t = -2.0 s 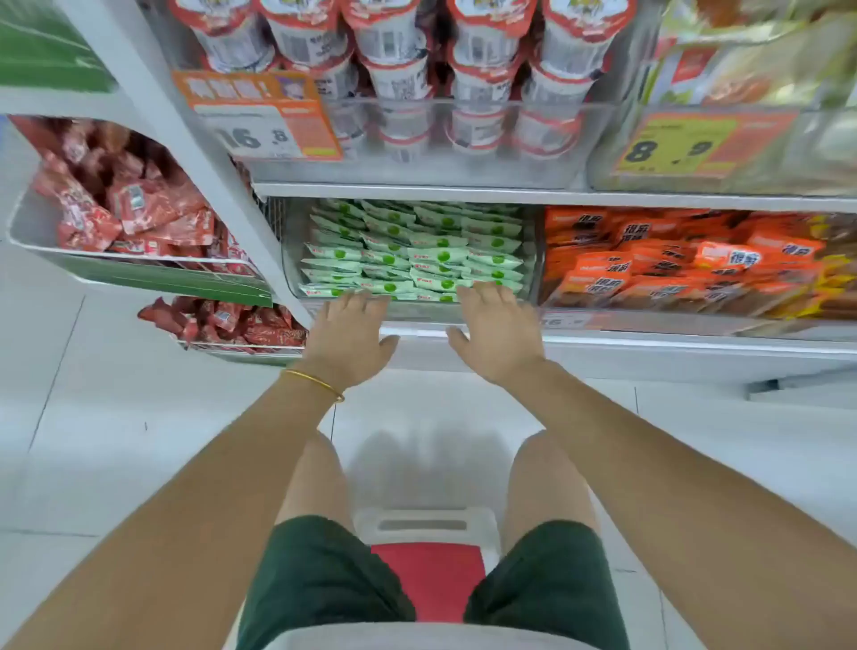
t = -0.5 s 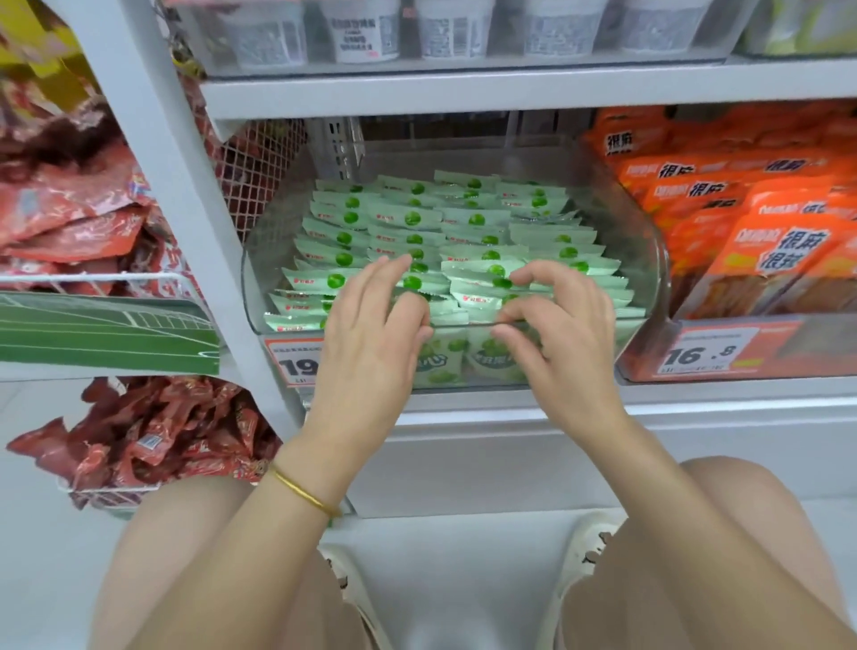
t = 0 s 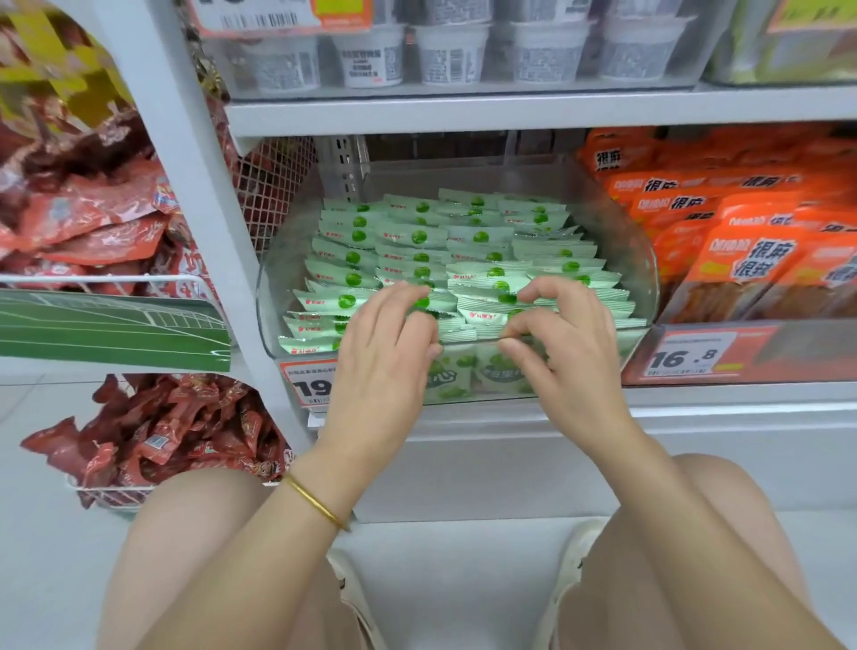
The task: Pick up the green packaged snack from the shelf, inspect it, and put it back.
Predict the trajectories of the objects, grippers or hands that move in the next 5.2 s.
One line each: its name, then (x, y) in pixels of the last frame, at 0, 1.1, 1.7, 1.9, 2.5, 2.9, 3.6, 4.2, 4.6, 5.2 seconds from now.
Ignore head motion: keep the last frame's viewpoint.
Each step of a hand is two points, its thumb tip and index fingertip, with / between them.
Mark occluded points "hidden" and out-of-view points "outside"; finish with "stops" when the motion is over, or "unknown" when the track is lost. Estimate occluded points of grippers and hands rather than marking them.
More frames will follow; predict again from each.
clear plastic bin of green snacks: (453, 281) (453, 289) (446, 295) (446, 294) (469, 291) stops
green snack packet: (311, 346) (311, 346) (311, 346) (311, 346) (311, 346) (326, 355) (335, 277) (353, 284) (374, 275) (369, 267)
left hand: (428, 341)/(423, 343) (387, 335)/(366, 301) (390, 345)/(361, 306) (391, 349)/(362, 310) (278, 305)/(306, 278) (308, 278)/(326, 259) (300, 231)/(277, 198) (351, 319)/(324, 209) (373, 296)/(355, 238) (349, 277)/(370, 249)
right hand: (504, 335)/(507, 339) (474, 351)/(496, 346) (474, 356)/(499, 352) (474, 366)/(499, 359) (328, 324)/(336, 319) (325, 336)/(335, 340) (361, 242)/(351, 246) (374, 275)/(381, 182) (404, 242)/(410, 227) (394, 253)/(405, 209)

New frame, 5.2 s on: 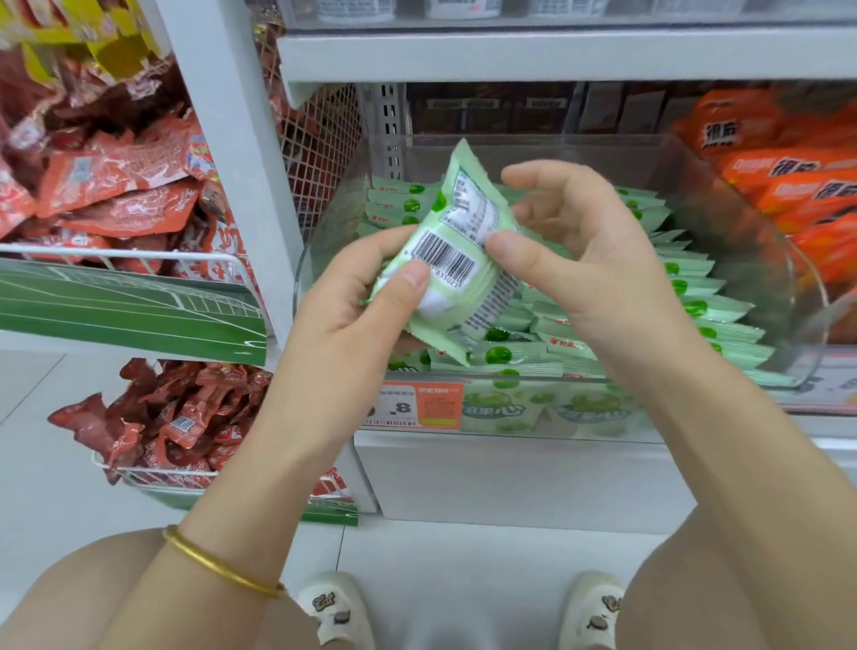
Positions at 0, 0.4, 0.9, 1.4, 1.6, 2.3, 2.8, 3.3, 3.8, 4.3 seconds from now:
green snack packet: (453, 257) (460, 263) (451, 273) (417, 285) (428, 259) (369, 358) (383, 361) stops
green snack packet: hidden hidden hidden hidden hidden (371, 306) (383, 308) (381, 325) (422, 242) (462, 247)
left hand: (425, 269)/(450, 233) (454, 325)/(441, 221) (434, 289)/(401, 228) (341, 240)/(387, 248) (288, 216)/(329, 208) (364, 336)/(353, 338) (359, 316)/(361, 309) (357, 335)/(357, 222) (395, 292)/(376, 151) (435, 288)/(440, 195)
right hand: (482, 240)/(496, 183) (482, 233)/(492, 194) (485, 242)/(491, 203) (443, 277)/(445, 229) (432, 252)/(459, 228) (374, 343)/(389, 339) (384, 333)/(388, 326) (387, 291)/(388, 299) (484, 178)/(484, 182) (500, 220)/(507, 166)

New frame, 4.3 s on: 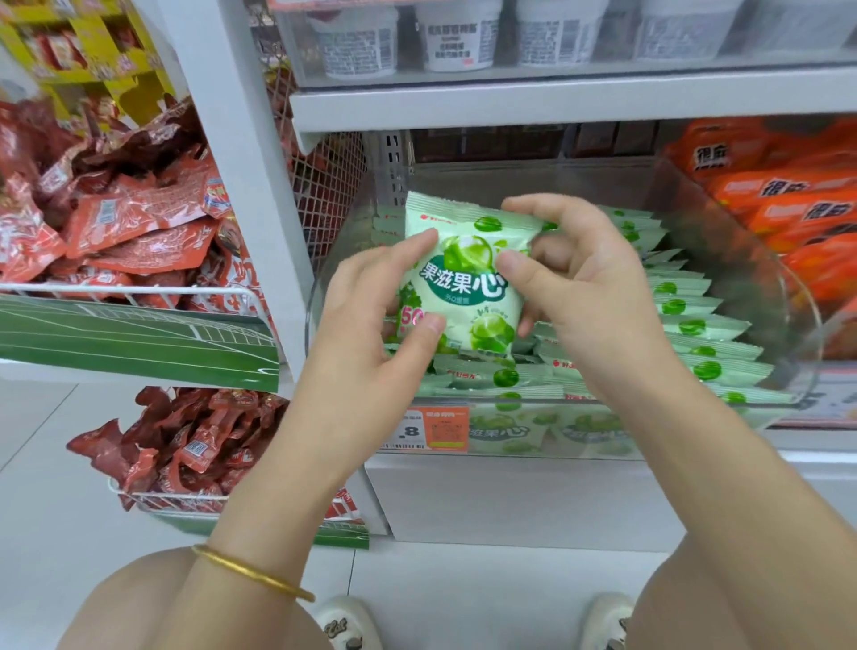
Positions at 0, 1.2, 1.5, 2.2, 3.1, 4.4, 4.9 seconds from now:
green snack packet: (463, 277) (497, 292) (499, 296) (497, 285) (418, 301) (395, 359) (410, 364)
left hand: (439, 317)/(441, 230) (482, 321)/(472, 259) (482, 348)/(463, 235) (519, 373)/(479, 279) (363, 279)/(359, 210) (347, 322)/(345, 303) (324, 319)/(335, 298)
right hand: (498, 251)/(503, 201) (507, 245)/(533, 230) (514, 243)/(538, 231) (519, 247)/(551, 249) (421, 304)/(421, 286) (384, 361)/(397, 336) (388, 328)/(398, 323)

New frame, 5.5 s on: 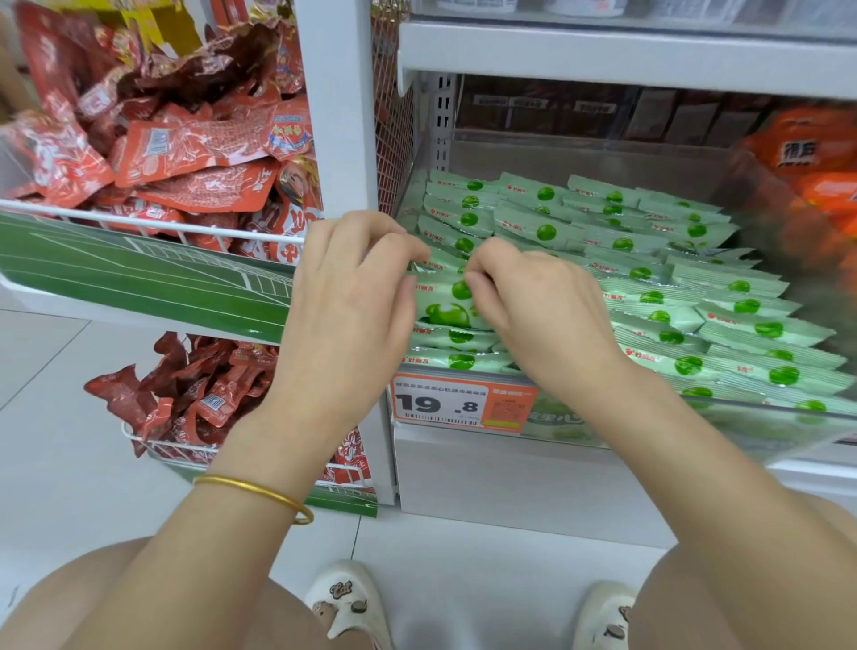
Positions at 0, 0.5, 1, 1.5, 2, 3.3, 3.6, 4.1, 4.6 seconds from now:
green snack packet: (445, 300) (531, 242) (584, 249) (583, 251) (594, 221) (559, 242) (535, 244) (510, 247) (449, 302)
left hand: (397, 275)/(412, 250) (508, 257)/(496, 147) (578, 305)/(570, 181) (554, 298)/(557, 205) (564, 244)/(563, 202) (540, 266)/(500, 191) (484, 213)/(455, 184) (387, 255)/(401, 218) (366, 251)/(404, 208)
right hand: (466, 259)/(473, 265) (606, 186)/(597, 204) (617, 209)/(619, 156) (627, 219)/(633, 158) (697, 158)/(619, 184) (607, 213)/(591, 193) (587, 246)/(608, 147) (518, 243)/(523, 215) (433, 300)/(453, 276)

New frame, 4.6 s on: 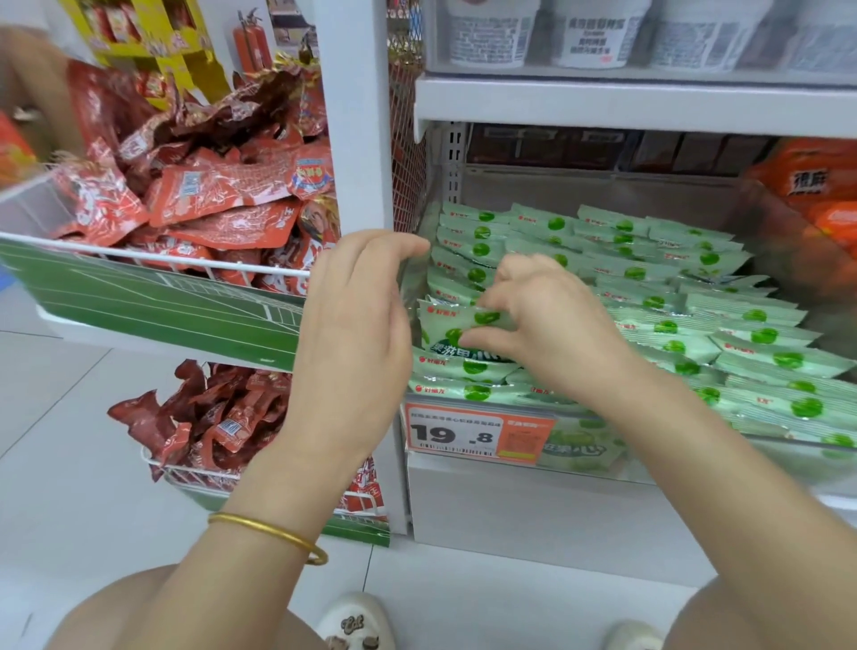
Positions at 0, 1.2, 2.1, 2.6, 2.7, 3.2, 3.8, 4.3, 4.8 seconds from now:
green snack packet: (462, 331) (468, 350) stops
green snack packet: hidden (461, 328) (572, 279) (632, 286) (630, 286) (629, 284) (546, 238) (578, 261) (583, 261)
left hand: (383, 287)/(419, 245) (411, 302)/(448, 271) (555, 286)/(541, 168) (623, 341)/(630, 211) (624, 343)/(628, 209) (629, 348)/(624, 214) (506, 265)/(540, 220) (546, 310)/(526, 201) (554, 322)/(536, 195)
right hand: (447, 332)/(466, 307) (465, 322)/(473, 311) (621, 234)/(623, 237) (653, 223)/(646, 235) (659, 225)/(648, 237) (653, 233)/(657, 245) (638, 213)/(610, 235) (607, 243)/(610, 240) (618, 243)/(619, 242)

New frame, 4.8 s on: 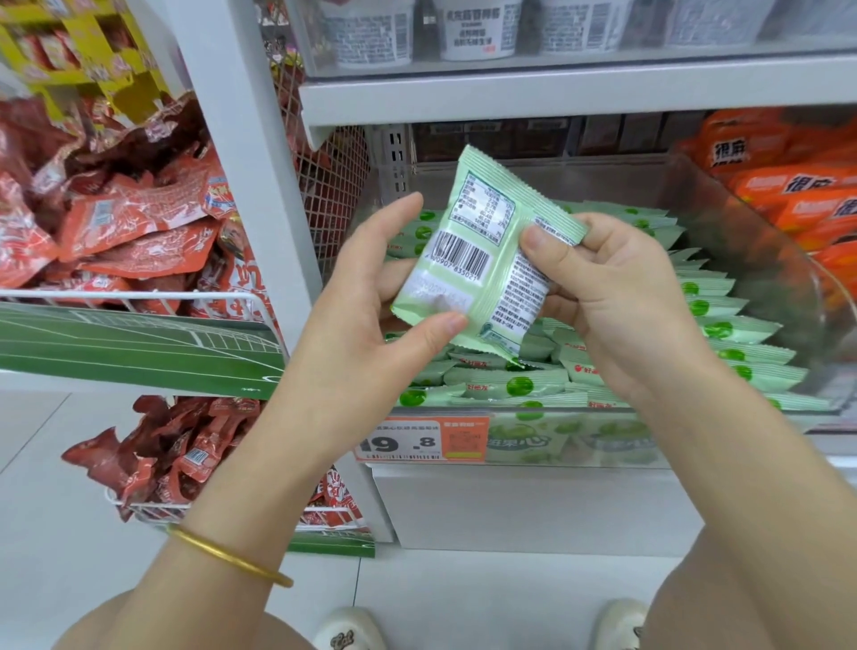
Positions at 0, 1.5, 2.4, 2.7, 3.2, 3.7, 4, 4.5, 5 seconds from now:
green snack packet: (487, 255) (408, 305) (391, 329) (393, 331) (413, 335) (413, 335) (413, 335) hidden hidden
green snack packet: hidden hidden hidden hidden (396, 303) (404, 300) (452, 231) (481, 279) (510, 275)
left hand: (466, 320)/(431, 193) (314, 292)/(335, 252) (314, 288)/(341, 240) (327, 289)/(355, 249) (335, 295)/(367, 248) (335, 299)/(361, 240) (356, 268)/(366, 217) (459, 290)/(468, 202) (498, 296)/(489, 196)
right hand: (523, 233)/(528, 231) (394, 297)/(446, 291) (385, 336)/(393, 314) (391, 332)/(398, 323) (408, 314)/(412, 302) (421, 263)/(418, 272) (510, 191)/(509, 195) (520, 209)/(508, 186) (545, 217)/(523, 188)

